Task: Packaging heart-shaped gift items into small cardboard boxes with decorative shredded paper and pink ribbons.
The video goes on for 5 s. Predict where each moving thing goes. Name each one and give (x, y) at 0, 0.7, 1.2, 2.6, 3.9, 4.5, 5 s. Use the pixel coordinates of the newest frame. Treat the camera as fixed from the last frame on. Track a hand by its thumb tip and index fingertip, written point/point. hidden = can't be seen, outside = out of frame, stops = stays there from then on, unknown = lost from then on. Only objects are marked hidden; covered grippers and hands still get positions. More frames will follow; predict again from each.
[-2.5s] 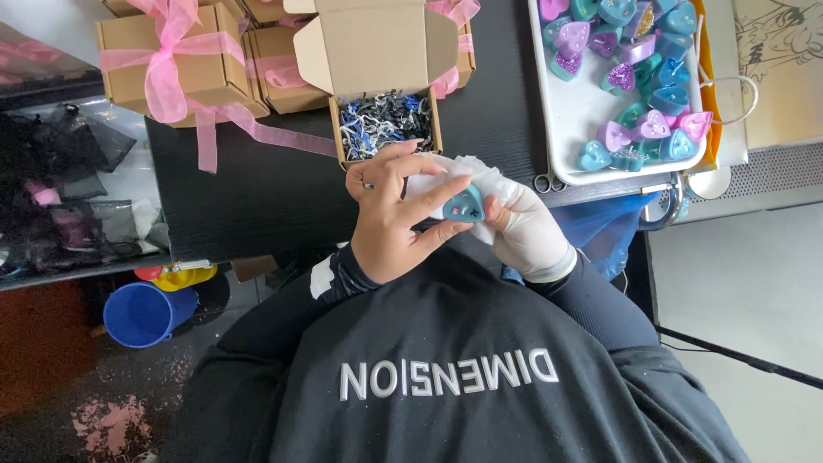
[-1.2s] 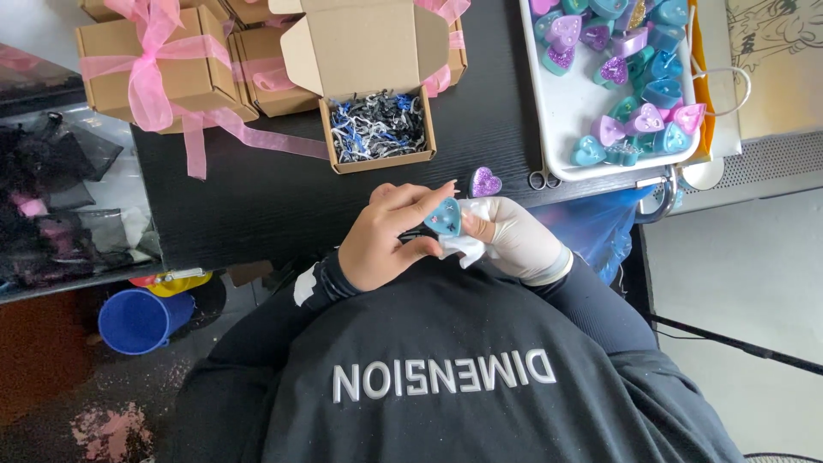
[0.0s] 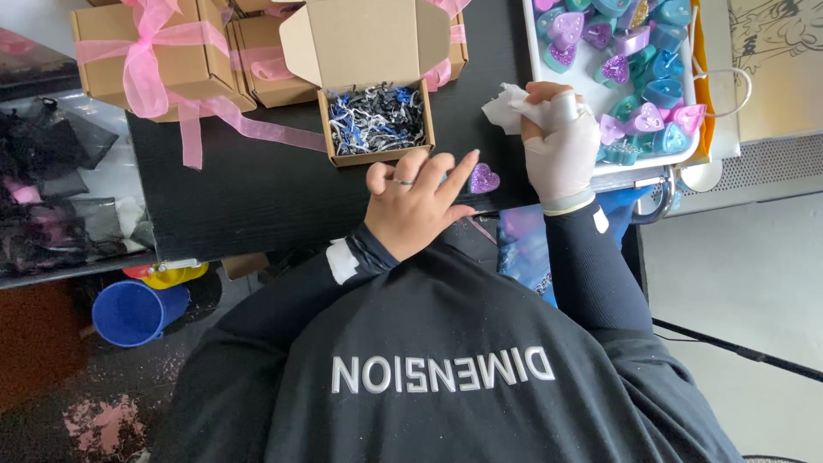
purple glitter heart: (484, 179) (463, 190) (416, 184) (413, 204) (405, 194) stops
white wiping tissue: (511, 108) (475, 175) (449, 201) (464, 222) (523, 82) (510, 88) (510, 85)
black organza drawstring pouch: hidden hidden hidden hidden hidden (73, 221) (147, 227)
left hand: (469, 206)/(471, 153) (475, 203)/(447, 164) (452, 206)/(430, 159) (427, 233)/(417, 186) (116, 209)/(109, 211) (66, 215)/(53, 209) (150, 224)/(135, 218)
right hand: (528, 113)/(534, 94) (476, 190)/(506, 176) (457, 215)/(468, 197) (466, 215)/(457, 213) (513, 119)/(513, 91) (486, 106)/(493, 90) (495, 109)/(496, 94)

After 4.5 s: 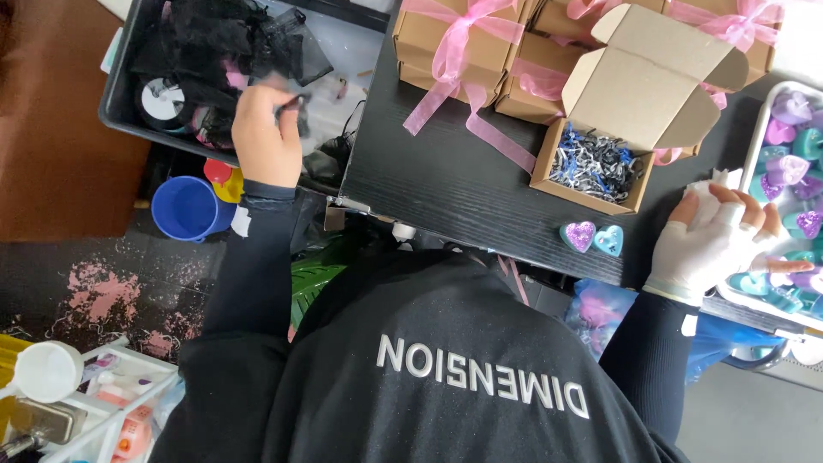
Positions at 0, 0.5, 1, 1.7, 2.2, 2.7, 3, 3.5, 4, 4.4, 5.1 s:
blue resin heart: (608, 239) (608, 239) (608, 239) (608, 239) (608, 239) (608, 239) (605, 240) (566, 270) (600, 257) (575, 263) (562, 223)
black organza drawstring pouch: (293, 113) (330, 147) (416, 205) (495, 279) (514, 260) (523, 235) (535, 222) (531, 220) (533, 219) (536, 220) (532, 227)
left hand: (292, 106)/(288, 97) (333, 147)/(327, 135) (406, 174)/(399, 166) (506, 236)/(520, 203) (512, 297)/(538, 227) (522, 257)/(538, 218) (534, 250)/(551, 204) (524, 242)/(547, 201) (530, 243)/(549, 201) (534, 248)/(551, 202) (531, 253)/(549, 209)
right hand: (690, 200)/(706, 190) (693, 206)/(704, 195) (648, 248)/(657, 249) (509, 308)/(537, 306) (504, 286)/(536, 283) (586, 267)/(632, 231) (592, 258)/(610, 220) (544, 293)/(575, 251) (572, 277)/(607, 243) (544, 287)/(571, 242) (555, 244)/(573, 203)

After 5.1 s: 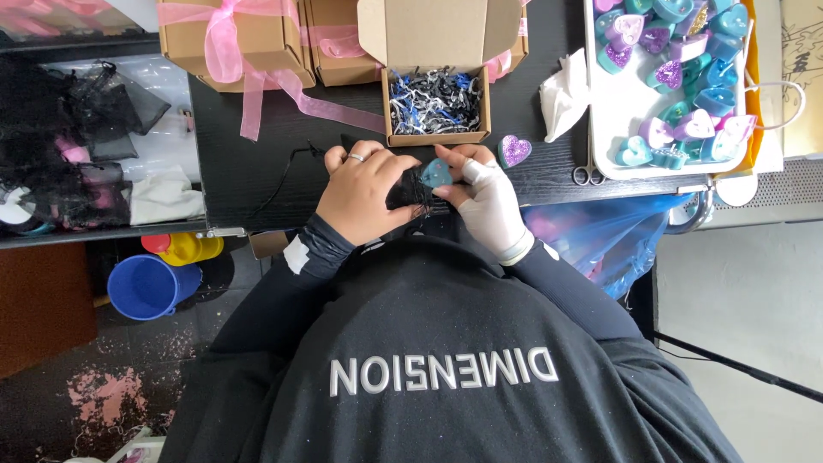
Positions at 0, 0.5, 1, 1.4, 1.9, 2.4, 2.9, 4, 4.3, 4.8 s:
blue resin heart: (436, 174) (406, 186) (404, 187) (406, 190) (407, 192) (401, 193) (399, 193) hidden hidden hidden
black organza drawstring pouch: (408, 190) (409, 186) (408, 188) (418, 180) (413, 184) (414, 188) (417, 187) (432, 196) (442, 200) (441, 198)
black organza drawstring pouch: hidden hidden hidden hidden hidden (358, 141) (326, 137) (381, 127) (399, 127) (400, 126)
left hand: (419, 214)/(414, 166) (418, 207)/(406, 162) (427, 208)/(413, 157) (399, 170)/(404, 163) (412, 190)/(406, 141) (400, 174)/(389, 171) (422, 193)/(420, 171) (436, 199)/(436, 183) (444, 196)/(440, 185) (442, 192)/(429, 185)
right hand: (440, 196)/(436, 151) (427, 200)/(429, 161) (433, 185)/(416, 151) (427, 201)/(447, 145) (445, 197)/(431, 163) (450, 196)/(450, 166) (455, 193)/(459, 194) (473, 195)/(480, 193) (474, 191)/(484, 186) (493, 204)/(498, 198)

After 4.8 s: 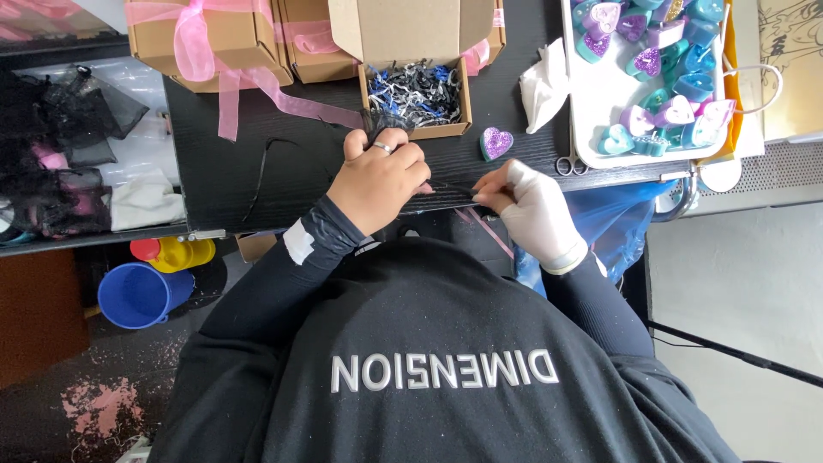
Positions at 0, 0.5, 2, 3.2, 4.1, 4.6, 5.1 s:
blue resin heart: hidden hidden (418, 188) (396, 108) stops
black organza drawstring pouch: (430, 193) (429, 191) (420, 187) (399, 109) stops
black organza drawstring pouch: (385, 121) (388, 124) (351, 156) (302, 91) (308, 82) (307, 75) (306, 71)
left hand: (430, 187)/(416, 180) (431, 187)/(418, 181) (424, 207)/(414, 160) (409, 122)/(380, 86) (402, 134)/(386, 92) (405, 136)/(391, 94) (408, 136)/(397, 100)
right hand: (482, 197)/(487, 191) (443, 198)/(440, 168) (441, 183)/(431, 174) (405, 126)/(417, 109) (417, 126)/(429, 108) (426, 127)/(432, 108) (426, 131)/(429, 115)

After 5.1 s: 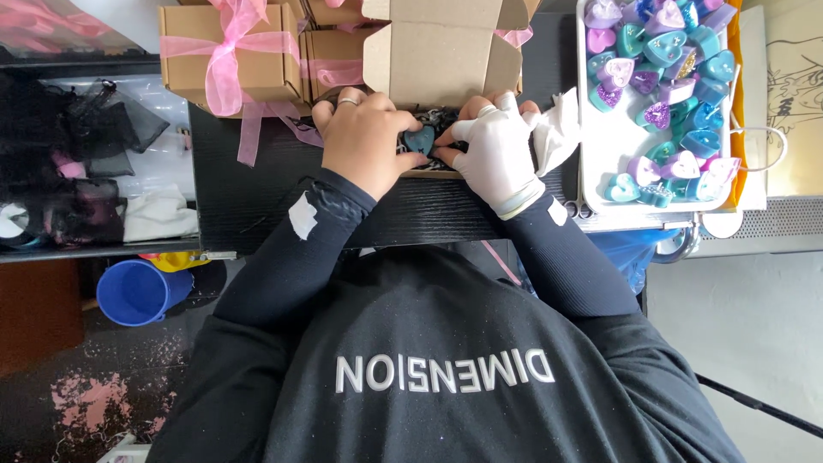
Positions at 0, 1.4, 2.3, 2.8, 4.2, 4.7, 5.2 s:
black organza drawstring pouch: (332, 99) (429, 200) (436, 229) (437, 225) (449, 214) (440, 226) (443, 221)
left hand: (423, 164)/(415, 130) (427, 229)/(429, 178) (431, 206)/(421, 151) (412, 208)/(407, 159) (431, 233)/(454, 168) (429, 235)/(458, 174) (448, 239)/(461, 182)
right hand: (440, 160)/(444, 145) (456, 196)/(457, 203) (430, 245)/(439, 209) (454, 223)/(441, 223) (445, 233)/(443, 219) (442, 241)/(448, 214) (500, 212)/(505, 159)

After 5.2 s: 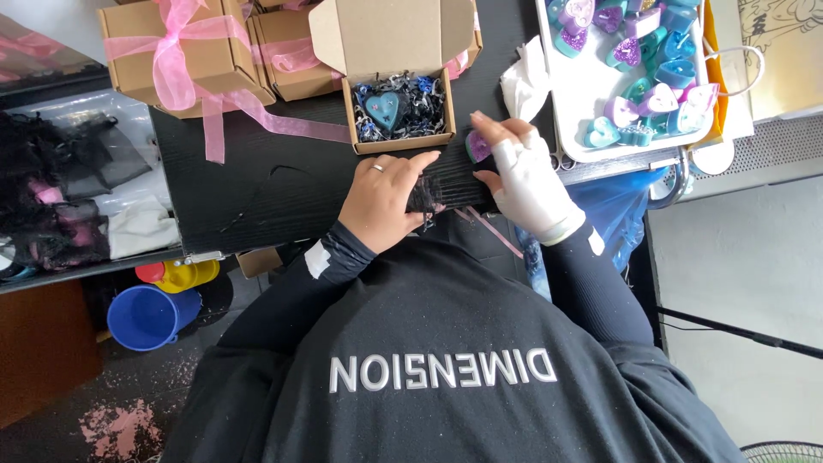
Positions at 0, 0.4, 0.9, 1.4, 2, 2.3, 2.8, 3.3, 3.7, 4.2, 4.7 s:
purple glitter heart: (478, 145) (479, 165) (447, 183) (425, 187) (416, 188) (419, 187) (425, 189) (421, 194) (420, 191) hidden hidden
black organza drawstring pouch: (423, 194) (426, 188) (425, 188) (426, 188) (420, 189) (422, 185) (427, 184) (426, 184) (427, 182) (459, 197) (465, 195)
left hand: (431, 213)/(435, 151) (442, 210)/(437, 145) (433, 210)/(435, 139) (434, 211)/(433, 135) (425, 199)/(419, 132) (441, 206)/(433, 153) (419, 175)/(411, 167) (423, 159)/(417, 152) (418, 164)/(416, 153) (467, 190)/(483, 145) (456, 186)/(456, 179)
right hand: (481, 179)/(476, 121) (466, 201)/(476, 131) (456, 206)/(452, 155) (443, 206)/(439, 159) (414, 204)/(423, 176) (440, 177)/(448, 161) (444, 171)/(442, 162) (448, 167)/(455, 144) (459, 170)/(461, 153) (467, 184)/(476, 171) (517, 180)/(521, 144)

